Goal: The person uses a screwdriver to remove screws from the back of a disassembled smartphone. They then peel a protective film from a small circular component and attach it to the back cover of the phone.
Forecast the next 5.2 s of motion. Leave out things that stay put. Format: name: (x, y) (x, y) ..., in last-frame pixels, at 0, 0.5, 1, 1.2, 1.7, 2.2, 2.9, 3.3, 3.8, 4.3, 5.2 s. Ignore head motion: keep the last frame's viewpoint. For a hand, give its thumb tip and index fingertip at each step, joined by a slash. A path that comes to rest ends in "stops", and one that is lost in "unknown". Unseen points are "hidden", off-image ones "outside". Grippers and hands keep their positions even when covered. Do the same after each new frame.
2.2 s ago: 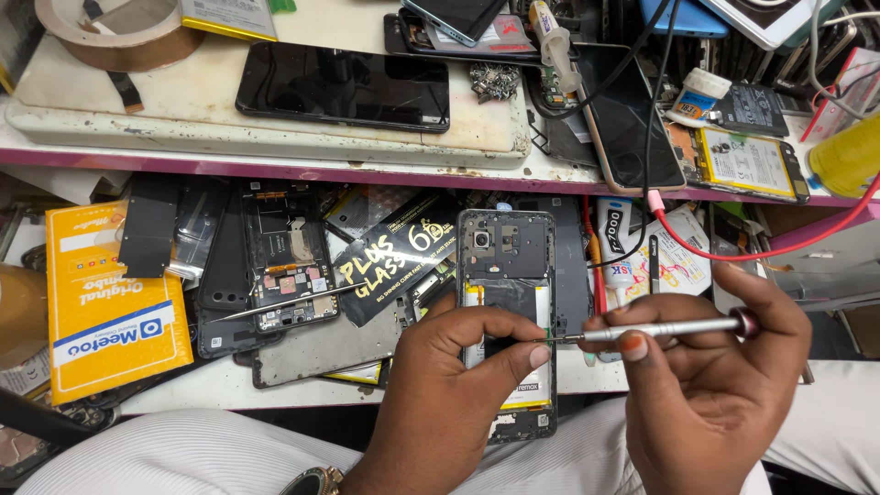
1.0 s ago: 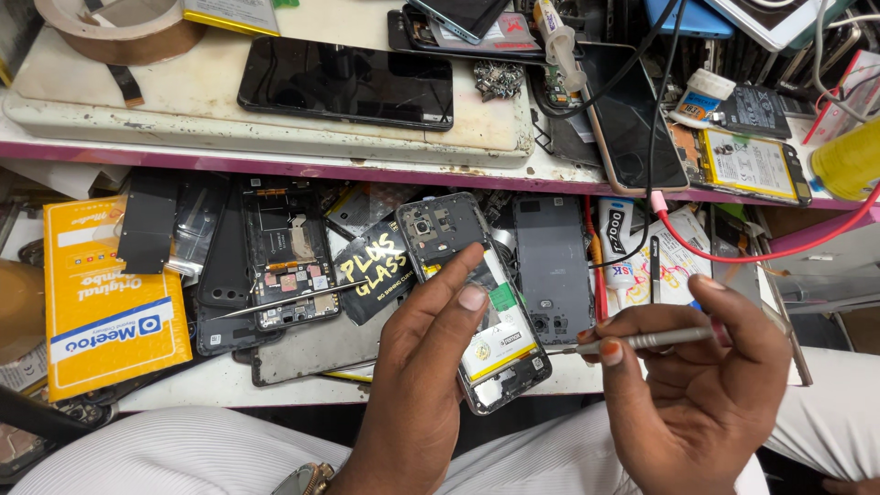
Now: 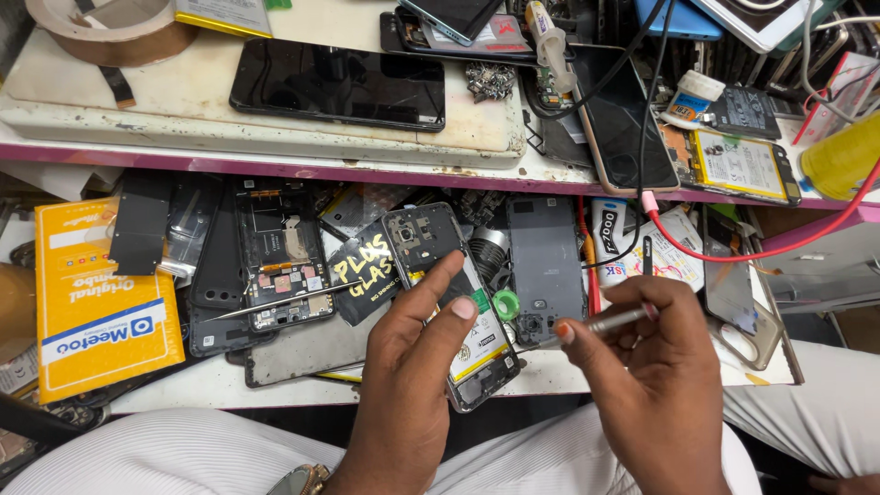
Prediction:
opened smartphone with exposed battery: (452, 305) (439, 304) (449, 303) (433, 306) (410, 304) (438, 314) (490, 312) (482, 316) (480, 313) (477, 310) (458, 299)
silver precision screwdriver: (602, 326) (591, 321) (641, 313) (622, 302) (573, 299) (626, 301) (645, 292) (634, 301) (626, 306) (621, 300) (609, 309)
left hand: (460, 307)/(473, 266) (455, 313)/(475, 313) (452, 300)/(475, 299) (439, 304)/(462, 301) (418, 298)/(440, 295) (463, 317)/(475, 304) (536, 324)/(538, 317) (525, 327)/(526, 325) (516, 327)/(522, 324) (516, 328)/(520, 325) (504, 334)/(503, 325)
right hand: (569, 335)/(608, 293) (557, 333)/(596, 287) (606, 309)/(653, 269) (601, 302)/(642, 263) (557, 301)/(589, 262) (610, 293)/(654, 258) (642, 277)/(690, 242) (625, 286)/(672, 258) (628, 288)/(676, 269) (601, 306)/(663, 257) (591, 310)/(665, 261)

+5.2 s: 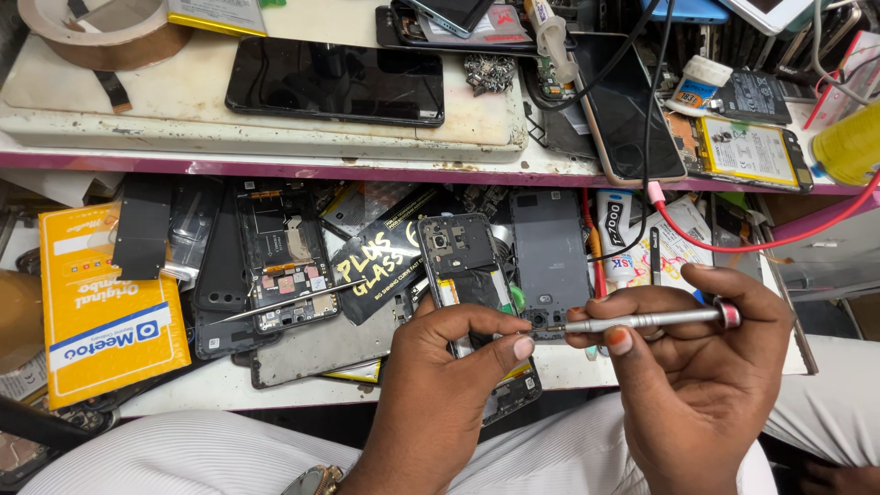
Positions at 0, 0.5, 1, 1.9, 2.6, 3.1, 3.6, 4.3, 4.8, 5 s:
opened smartphone with exposed battery: (478, 313) (493, 306) (532, 297) (523, 302) (451, 288) (433, 277) (463, 280) (450, 281) (438, 287) (433, 290)
silver precision screwdriver: (639, 322) (663, 321) (715, 302) (825, 308) (856, 320) (871, 312) (652, 378) (598, 384) (586, 385) (577, 388)
left hand: (528, 349)/(526, 338) (548, 345)/(549, 334) (606, 335)/(525, 229) (515, 270)/(506, 225) (421, 260)/(444, 213) (386, 247)/(425, 208) (426, 258)/(474, 216) (417, 252)/(488, 227) (400, 256)/(476, 229) (395, 260)/(469, 233)
right hand: (621, 323)/(698, 271) (624, 333)/(723, 264) (670, 310)/(841, 237) (772, 301)/outside (833, 301)/outside (838, 295)/outside (596, 377)/(701, 313) (569, 385)/(690, 292) (555, 385)/(685, 304) (547, 390)/(678, 308)

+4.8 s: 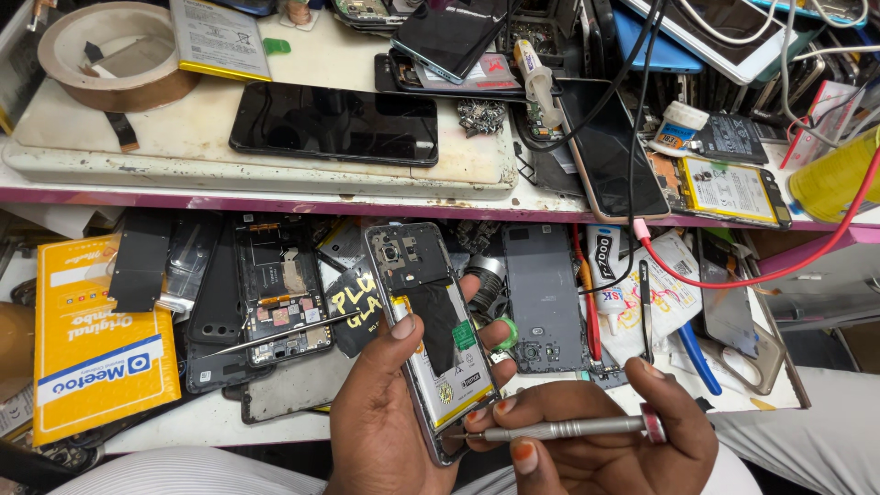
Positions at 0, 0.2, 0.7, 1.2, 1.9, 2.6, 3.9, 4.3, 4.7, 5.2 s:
opened smartphone with exposed battery: (433, 341) (431, 343) (419, 345) (425, 344) (424, 344) (439, 339) (406, 387) (409, 371) (429, 366) (404, 323)
silver precision screwdriver: (560, 430) (552, 433) (515, 439) (545, 424) (549, 422) (671, 407) hidden hidden hidden hidden
lavender phone back cover with gray inner side: (543, 297) (543, 297) (543, 297) (543, 297) (543, 297) (543, 297) (624, 314) (655, 311) (697, 325) (688, 343)
left hand: (400, 318)/(466, 287) (395, 321)/(460, 291) (389, 332)/(422, 287) (418, 329)/(447, 294) (424, 331)/(450, 292) (472, 324)/(483, 281) (416, 459)/(435, 408) (444, 404)/(448, 367) (464, 412)/(462, 365) (412, 413)/(410, 320)
right hand: (534, 430)/(640, 359) (527, 434)/(634, 362) (479, 463)/(557, 379) (527, 430)/(572, 397) (531, 426)/(568, 398) (659, 410)/(665, 404) (752, 443)/(750, 403) (834, 421)/(838, 399) outside outside

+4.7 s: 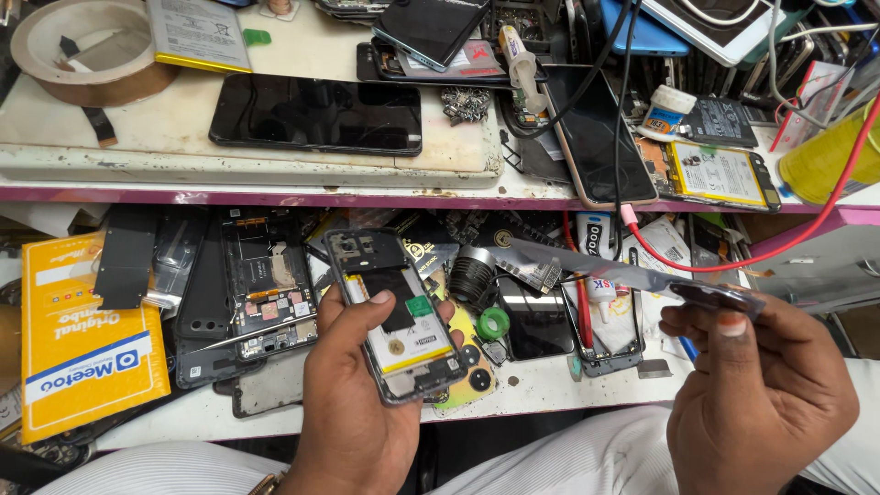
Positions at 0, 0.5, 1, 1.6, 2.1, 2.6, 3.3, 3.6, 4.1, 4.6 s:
opened smartphone with exposed battery: (395, 313) (375, 272) (371, 288) stops
lavender phone back cover with gray inner side: (633, 276) (623, 291) (599, 318) (608, 415) (534, 455) (527, 465) (512, 462) (540, 462) (528, 455) (541, 438)
thin metal pry tool: (254, 334) (254, 334) (225, 375) (306, 373) stops
left hand: (381, 296)/(387, 271) (332, 284)/(349, 240) (322, 316)/(304, 250) outside (440, 483)/(441, 466) (472, 439)/(479, 446) (466, 420)/(480, 434) (466, 412)/(476, 415) (447, 389)/(463, 386) (443, 405)/(467, 389)
right hand: (733, 314)/(732, 307) (741, 342)/(737, 334) (736, 402)/(731, 378) outside/(734, 482) (531, 446)/(519, 415) (547, 455)/(528, 426) (541, 437)/(521, 412) (544, 422)/(533, 370) (586, 408)/(563, 358) (591, 383)/(569, 342)

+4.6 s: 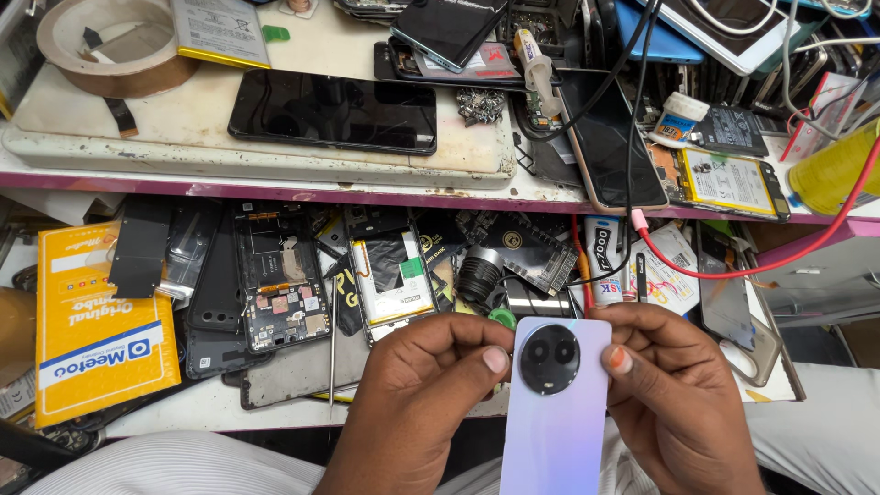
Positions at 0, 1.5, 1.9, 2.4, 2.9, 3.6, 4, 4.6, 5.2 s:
lavender phone back cover with gray inner side: (555, 419) (574, 341) (576, 344) (576, 343) (571, 344) (502, 362) (499, 356) (408, 343) (419, 343)
left hand: (498, 358)/(516, 347) (545, 350)/(554, 342) (559, 359)/(561, 350) (546, 367)/(549, 356) (545, 360)/(550, 347) (449, 290)/(502, 291) (439, 268)/(573, 340) (330, 275)/(433, 261) (340, 267)/(438, 250)
right hand: (621, 351)/(600, 316) (597, 338)/(606, 312) (597, 344)/(604, 330) (598, 349)/(599, 345) (592, 355)/(590, 355) (567, 389)/(565, 387) (643, 354)/(645, 348) (607, 361)/(571, 359) (571, 380)/(560, 365)

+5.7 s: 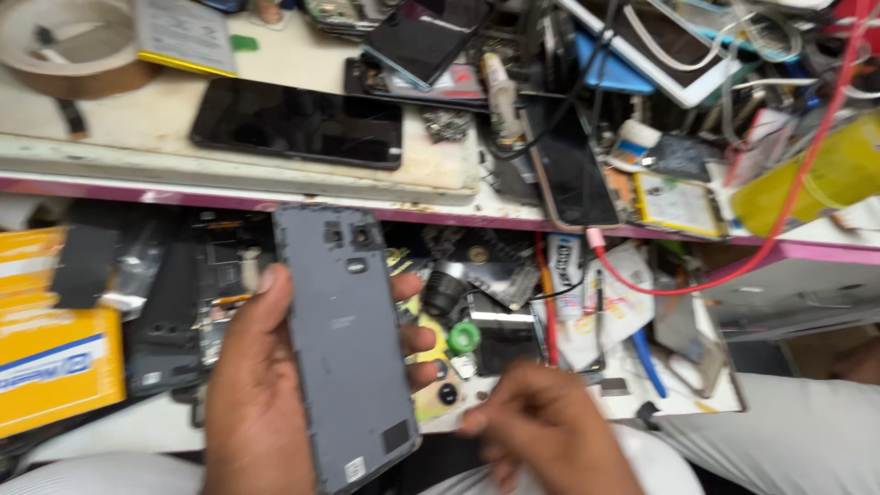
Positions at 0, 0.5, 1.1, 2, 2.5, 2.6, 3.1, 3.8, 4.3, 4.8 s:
lavender phone back cover with gray inner side: (344, 346) (354, 362) (346, 370) (349, 372) (397, 376) (403, 386) (409, 441) (467, 405) (497, 405) (458, 406)
left hand: (264, 277)/(366, 252) (279, 293)/(370, 260) (264, 302)/(367, 270) (236, 297)/(369, 253) (313, 299)/(440, 283) (326, 310)/(434, 296) (378, 339)/(411, 333) (475, 416)/(490, 382) (486, 435)/(502, 390) (464, 375)/(464, 351)
right hand: (479, 422)/(486, 424) (430, 494)/(393, 441) (549, 390)/(537, 384) (718, 348)/(734, 341) (566, 353)/(584, 336) (543, 362)/(547, 336) (522, 401)/(514, 365) (536, 403)/(534, 373) (522, 403)/(540, 398) (555, 384)/(555, 362)

